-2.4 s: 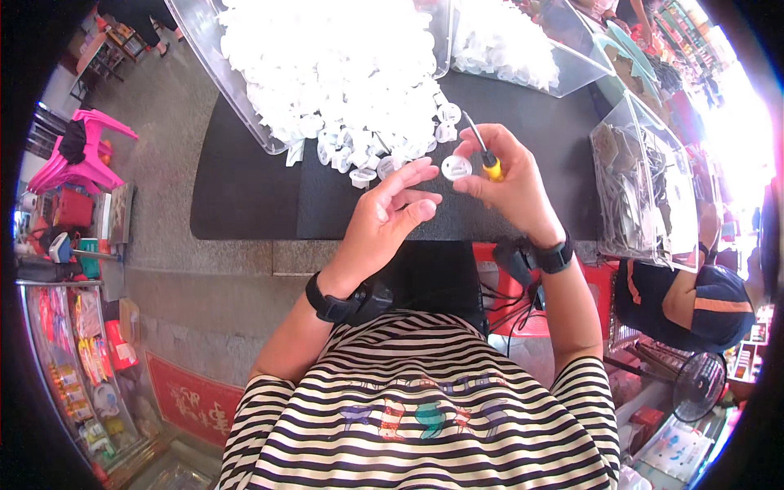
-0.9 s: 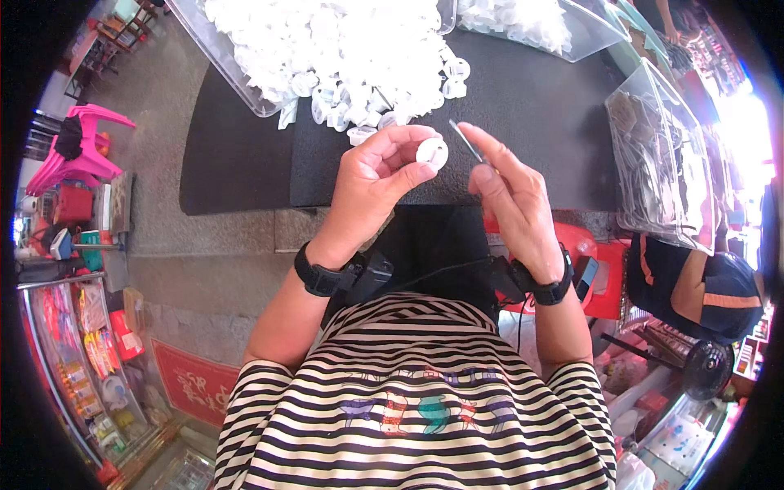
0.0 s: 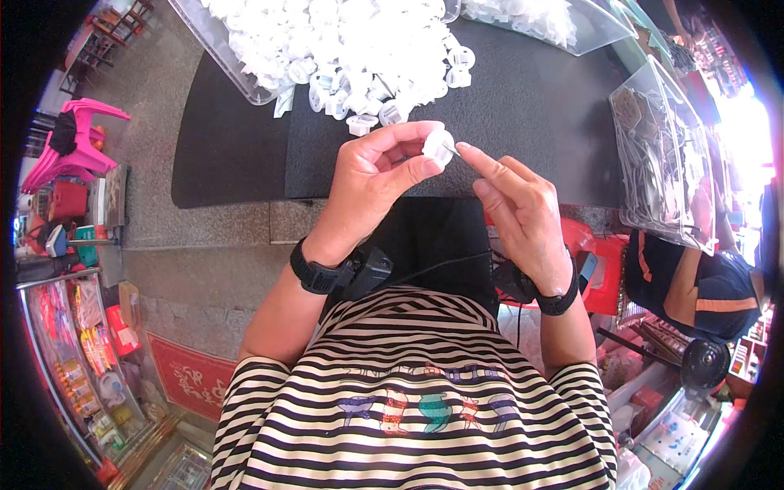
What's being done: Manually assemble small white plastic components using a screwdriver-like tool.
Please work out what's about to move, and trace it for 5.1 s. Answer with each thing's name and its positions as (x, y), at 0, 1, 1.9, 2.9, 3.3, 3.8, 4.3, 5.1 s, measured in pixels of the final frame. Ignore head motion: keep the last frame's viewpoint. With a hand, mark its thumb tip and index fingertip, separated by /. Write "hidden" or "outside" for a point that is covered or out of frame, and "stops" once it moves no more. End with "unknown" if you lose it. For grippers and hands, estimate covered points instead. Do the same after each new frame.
yellow-handled screwdriver: (454, 151) (492, 161) (460, 160) (454, 167) (455, 167) (456, 170) (458, 168) (443, 176)
round white plastic part: (439, 147) (450, 165) (441, 154) (444, 169) (441, 162) (437, 159) (436, 161) (441, 167)
left hand: (437, 162)/(438, 127) (445, 174)/(452, 147) (438, 165)/(444, 138) (443, 184)/(452, 154) (438, 175)/(446, 145) (434, 177)/(443, 138) (437, 179)/(444, 142) (443, 185)/(449, 152)
right hand: (481, 188)/(466, 148) (476, 184)/(469, 126) (500, 203)/(479, 164) (502, 204)/(472, 171) (496, 202)/(470, 168) (504, 209)/(476, 172) (506, 211)/(474, 172) (488, 220)/(461, 180)

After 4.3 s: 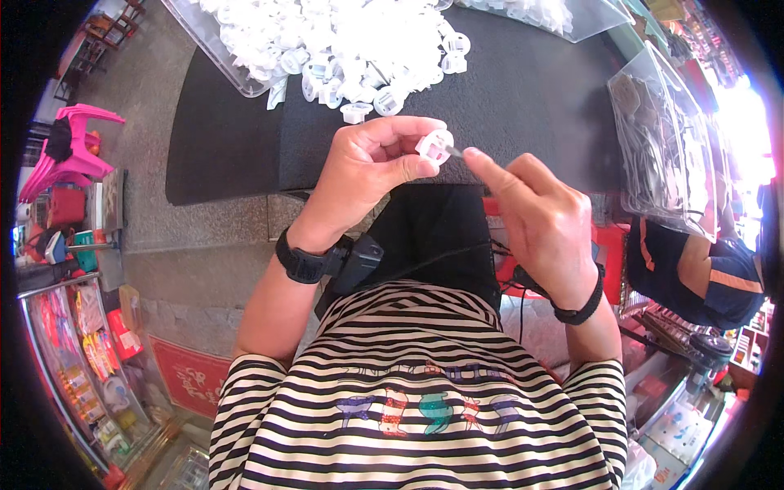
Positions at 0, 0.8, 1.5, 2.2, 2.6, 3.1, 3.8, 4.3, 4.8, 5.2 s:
yellow-handled screwdriver: (456, 152) (440, 161) (452, 149) (449, 151) (452, 150) (449, 152) (452, 147) (451, 155) (451, 159) (442, 153)
right hand: (507, 195)/(473, 155) (489, 205)/(459, 164) (506, 197)/(475, 153) (504, 199)/(471, 156) (503, 197)/(473, 154) (500, 195)/(468, 157) (505, 188)/(476, 148) (499, 187)/(471, 156) (506, 201)/(473, 162) (499, 206)/(464, 157)

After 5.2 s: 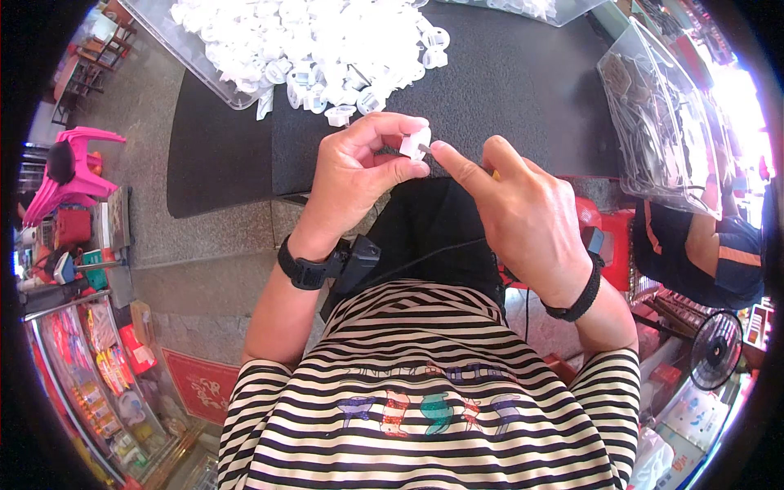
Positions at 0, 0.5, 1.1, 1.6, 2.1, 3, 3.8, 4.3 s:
yellow-handled screwdriver: (425, 148) (424, 147) (422, 146) (493, 136) outside (460, 43) (471, 59) (486, 56)
round white plastic part: (415, 143) (413, 140) (413, 140) (416, 133) outside hidden hidden hidden
left hand: (422, 166)/(423, 125) (422, 163)/(419, 126) (417, 161)/(416, 124) (421, 152)/(418, 117) (399, 149)/(392, 93) (381, 103)/(361, 44) (366, 115)/(355, 72) (369, 137)/(357, 90)
right hand: (488, 196)/(447, 150) (475, 195)/(431, 149) (479, 192)/(438, 146) (460, 161)/(458, 117) outside (444, 59)/(449, 53) (448, 72)/(448, 50) (458, 61)/(458, 57)

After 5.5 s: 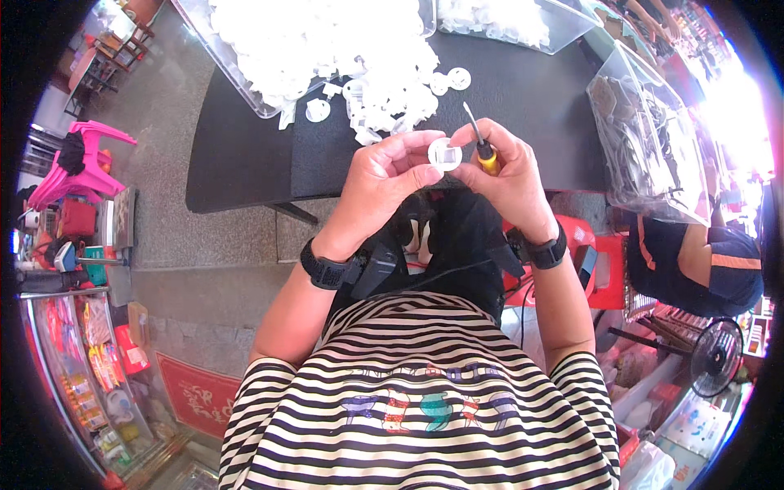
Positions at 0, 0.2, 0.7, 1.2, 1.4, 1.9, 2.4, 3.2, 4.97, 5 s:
yellow-handled screwdriver: (484, 149) (478, 152) (477, 157) (463, 152) (467, 148) (488, 120) (433, 142) (428, 149) (433, 155) (431, 156)
round white plastic part: (445, 154) (438, 155) (434, 163) (423, 163) (425, 157) (421, 141) (414, 143) (414, 144) (424, 156) (424, 156)
left hand: (437, 169)/(439, 136) (431, 169)/(436, 139) (428, 173)/(434, 150) (420, 173)/(423, 148) (423, 168)/(426, 143) (418, 153)/(421, 128) (412, 158)/(412, 125) (413, 162)/(412, 128) (426, 171)/(430, 145) (426, 172)/(431, 145)
right hand: (454, 171)/(458, 147) (450, 167)/(450, 142) (443, 169)/(448, 149) (434, 161)/(436, 144) (433, 156)/(435, 140) (467, 126)/(465, 102) (459, 180)/(442, 140) (459, 181)/(439, 147) (482, 183)/(448, 153) (483, 185)/(448, 153)

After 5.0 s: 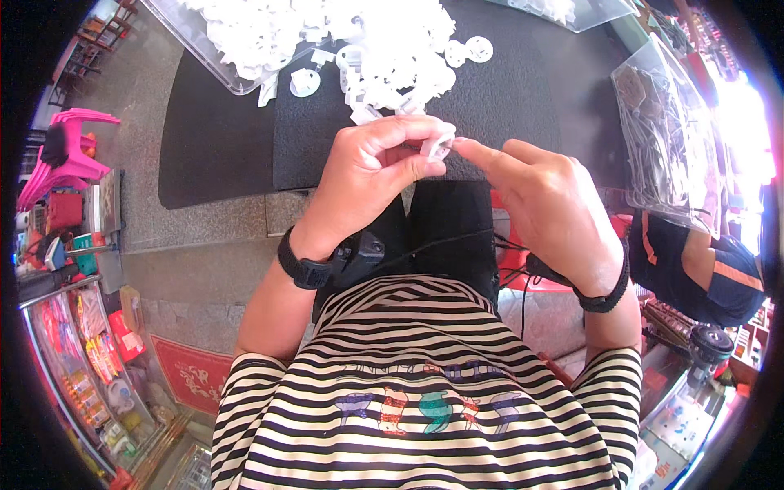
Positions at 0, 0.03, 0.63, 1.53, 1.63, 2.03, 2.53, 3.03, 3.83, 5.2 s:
yellow-handled screwdriver: (448, 145) (446, 144) (454, 144) (439, 149) (435, 147) (447, 143) (437, 151) (446, 149) (444, 150) (527, 143)
left hand: (438, 162)/(444, 130) (438, 163)/(445, 130) (421, 148)/(427, 111) (425, 158)/(432, 120) (429, 160)/(437, 123) (426, 155)/(430, 116) (435, 163)/(440, 131) (427, 159)/(431, 119) (425, 161)/(431, 125) (427, 153)/(433, 118)
right hand: (505, 182)/(468, 143) (506, 184)/(467, 143) (509, 181)/(476, 143) (498, 182)/(461, 147) (491, 183)/(454, 147) (506, 183)/(468, 143) (491, 195)/(451, 152) (499, 198)/(468, 152) (505, 190)/(467, 150) (493, 171)/(491, 116)

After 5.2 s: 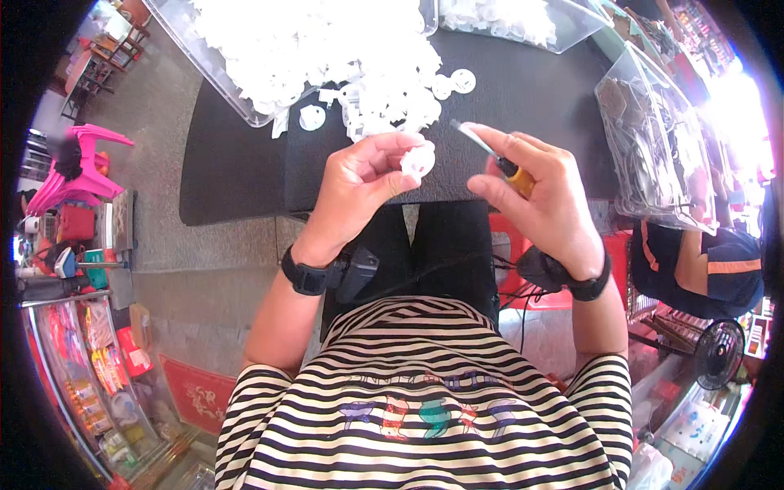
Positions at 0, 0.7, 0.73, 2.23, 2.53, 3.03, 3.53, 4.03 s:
yellow-handled screwdriver: (501, 162) (517, 23) (508, 40) (441, 152) (439, 156) (437, 161) stops
round white plastic part: (462, 81) (462, 81) (462, 81) (423, 155) (424, 158) (425, 158) stops
right hand: (472, 189)/(469, 141) (501, 20)/(507, 4) (487, 42)/(491, 27) (472, 188)/(455, 150) (473, 191)/(454, 156) (473, 189)/(451, 158) (473, 192)/(452, 160) (476, 194)/(452, 165)

